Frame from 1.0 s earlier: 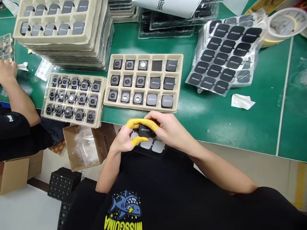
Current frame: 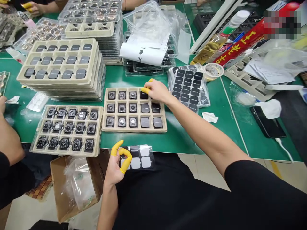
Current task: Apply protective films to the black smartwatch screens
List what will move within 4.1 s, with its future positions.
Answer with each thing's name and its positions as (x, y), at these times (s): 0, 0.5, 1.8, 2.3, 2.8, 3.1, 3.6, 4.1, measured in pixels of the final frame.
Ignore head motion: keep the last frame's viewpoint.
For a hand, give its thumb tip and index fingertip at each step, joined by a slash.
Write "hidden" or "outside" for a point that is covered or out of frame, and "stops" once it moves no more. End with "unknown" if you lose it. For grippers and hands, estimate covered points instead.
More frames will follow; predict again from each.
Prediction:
black smartwatch: (133, 122) (132, 121) (139, 156) (142, 155) (138, 150) (139, 151) (151, 146) (161, 153)
clear film backing sheet: (138, 158) (137, 157) (152, 174) (156, 173) (154, 160) (154, 161) (165, 157) (175, 173)
small white wiping cloth: (210, 118) (210, 118) (210, 118) (210, 118) (210, 118) (210, 118) (209, 114) (169, 155)
black protective film with logo: (135, 151) (133, 150) hidden hidden (148, 152) (149, 152) (160, 148) hidden
left hand: (130, 157)/(123, 142) (129, 155)/(125, 144) (146, 166)/(138, 144) (148, 165)/(140, 146) (143, 156)/(132, 141) (143, 156)/(132, 142) (156, 153)/(145, 137) (169, 170)/(159, 144)
right hand: (144, 88)/(144, 91) (131, 125)/(133, 121) (139, 152)/(138, 150) (148, 153)/(145, 155) (259, 90)/(267, 89) (253, 89)/(257, 87) (210, 116)/(207, 115) (180, 159)/(167, 162)

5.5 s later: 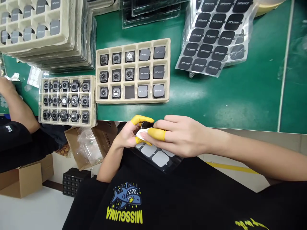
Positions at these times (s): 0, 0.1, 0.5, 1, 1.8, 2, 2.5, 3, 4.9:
black smartwatch: (146, 128) (145, 130) (144, 128) (135, 125) (136, 126) (138, 127) (130, 125) (135, 127) (49, 120)
clear film backing sheet: (157, 155) (159, 155) (156, 157) (152, 141) (153, 143) (155, 145) (147, 144) (152, 147) (52, 117)
small white wiping cloth: (142, 135) (142, 128) (144, 135) (157, 126) (152, 117) (145, 124) (147, 132) (139, 125) outside
black protective film with logo: hidden hidden hidden (150, 126) (152, 128) (150, 127) (145, 126) hidden (52, 116)
left hand: (153, 143)/(152, 122) (151, 146)/(149, 121) (149, 146)/(150, 121) (140, 140)/(135, 114) (141, 144)/(139, 116) (143, 146)/(141, 116) (137, 142)/(134, 115) (142, 145)/(138, 115) outside/(4, 97)
right hand: (153, 140)/(143, 139) (153, 133)/(143, 129) (154, 141)/(145, 139) (169, 130)/(157, 131) (164, 118)/(146, 118) (160, 129)/(143, 127) (160, 131)/(147, 135) (154, 128)/(138, 127) outside

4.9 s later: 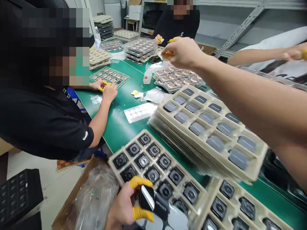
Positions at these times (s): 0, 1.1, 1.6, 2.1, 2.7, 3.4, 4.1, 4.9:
black smartwatch: (147, 198) hidden hidden (145, 190) outside hidden outside outside
small white wiping cloth: (162, 56) hidden hidden (180, 106) hidden hidden hidden hidden
black protective film with logo: (162, 208) hidden hidden (161, 199) hidden hidden hidden hidden
right hand: (169, 58)/(163, 55) (147, 74)/(150, 70) (146, 74)/(148, 69) (188, 116)/(168, 108) unknown

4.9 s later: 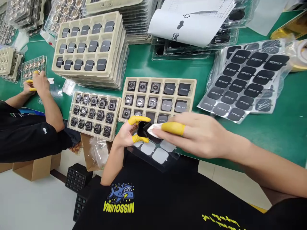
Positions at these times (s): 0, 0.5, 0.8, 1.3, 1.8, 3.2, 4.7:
black smartwatch: (144, 130) (142, 126) (146, 129) (144, 125) (141, 122) (154, 132) (161, 137)
clear film backing sheet: (153, 152) (152, 150) (154, 150) (151, 147) (150, 142) (173, 134) (174, 137)
small white wiping cloth: (154, 130) (156, 129) (145, 125) (147, 118) (156, 129) (235, 127) (235, 129)
black protective film with logo: hidden hidden hidden hidden hidden (168, 127) (174, 131)
left hand: (146, 145)/(147, 121) (146, 141)/(146, 118) (149, 143)/(152, 119) (146, 139)/(150, 117) (144, 136)/(144, 114) (157, 144)/(157, 122) (166, 151)/(162, 127)
right hand: (167, 134)/(154, 132) (164, 133)/(153, 130) (154, 131)/(145, 128) (155, 123)/(144, 121) (166, 131)/(153, 128) (235, 129)/(230, 125) (180, 128)/(176, 129)

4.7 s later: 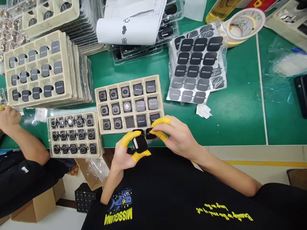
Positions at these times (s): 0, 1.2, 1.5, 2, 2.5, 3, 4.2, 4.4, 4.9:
black smartwatch: (140, 143) (135, 142) (132, 136) (134, 139) (133, 138) (133, 138) (129, 138) (131, 137) (127, 136)
clear film backing sheet: (152, 140) (152, 143) (149, 138) (149, 148) (150, 149) (150, 149) (147, 150) (144, 147) (136, 150)
black protective film with logo: (150, 134) (148, 138) (151, 136) (129, 142) (129, 142) (129, 141) (128, 138) (131, 137) (127, 136)
left hand: (149, 155)/(138, 133) (142, 153)/(134, 131) (139, 148)/(132, 127) (140, 156)/(133, 128) (138, 153)/(130, 127) (138, 155)/(130, 127) (138, 150)/(128, 127) (137, 151)/(127, 128) (131, 150)/(125, 134)
right hand: (154, 129)/(151, 131) (151, 137)/(149, 141) (153, 136)/(156, 136) (126, 140)/(134, 138) (124, 140)/(133, 140) (124, 139)/(132, 138) (129, 133)/(126, 128) (129, 142)/(130, 135) (124, 133)/(126, 135)

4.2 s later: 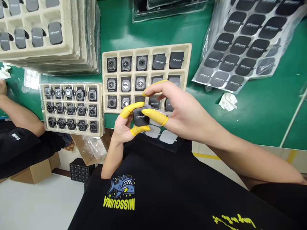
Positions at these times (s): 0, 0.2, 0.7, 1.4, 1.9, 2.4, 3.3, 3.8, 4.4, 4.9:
black smartwatch: (141, 117) (143, 116) (135, 116) (139, 101) stops
black smartwatch: (141, 83) (141, 83) (141, 83) (140, 82) (148, 96) (141, 125) (149, 122) (139, 118) (134, 118) (147, 118)
clear film backing sheet: (162, 134) (158, 130) (143, 133) (136, 133) (139, 134) (147, 144) (155, 141) (152, 134) (150, 133) (161, 134)
small white wiping cloth: (228, 102) (228, 102) (228, 102) (228, 102) (228, 102) (228, 102) (228, 102) (228, 102) (228, 102) (237, 94)
black protective film with logo: (141, 117) (143, 116) (135, 116) (139, 101) stops
left hand: (149, 133)/(141, 104) (147, 134)/(140, 105) (137, 132)/(132, 114) (125, 128)/(123, 123) (132, 128)/(130, 116) (139, 134)/(142, 126) (159, 131)/(151, 109) (145, 121)/(133, 107) (139, 122)/(129, 107) (154, 129)/(142, 109)
right hand: (145, 110)/(141, 103) (140, 122)/(142, 114) (134, 111)/(134, 115) (140, 86)/(139, 81) (137, 97)/(137, 93) (139, 128)/(138, 122) (150, 116)/(147, 117) outside outside (236, 96)/(227, 93)

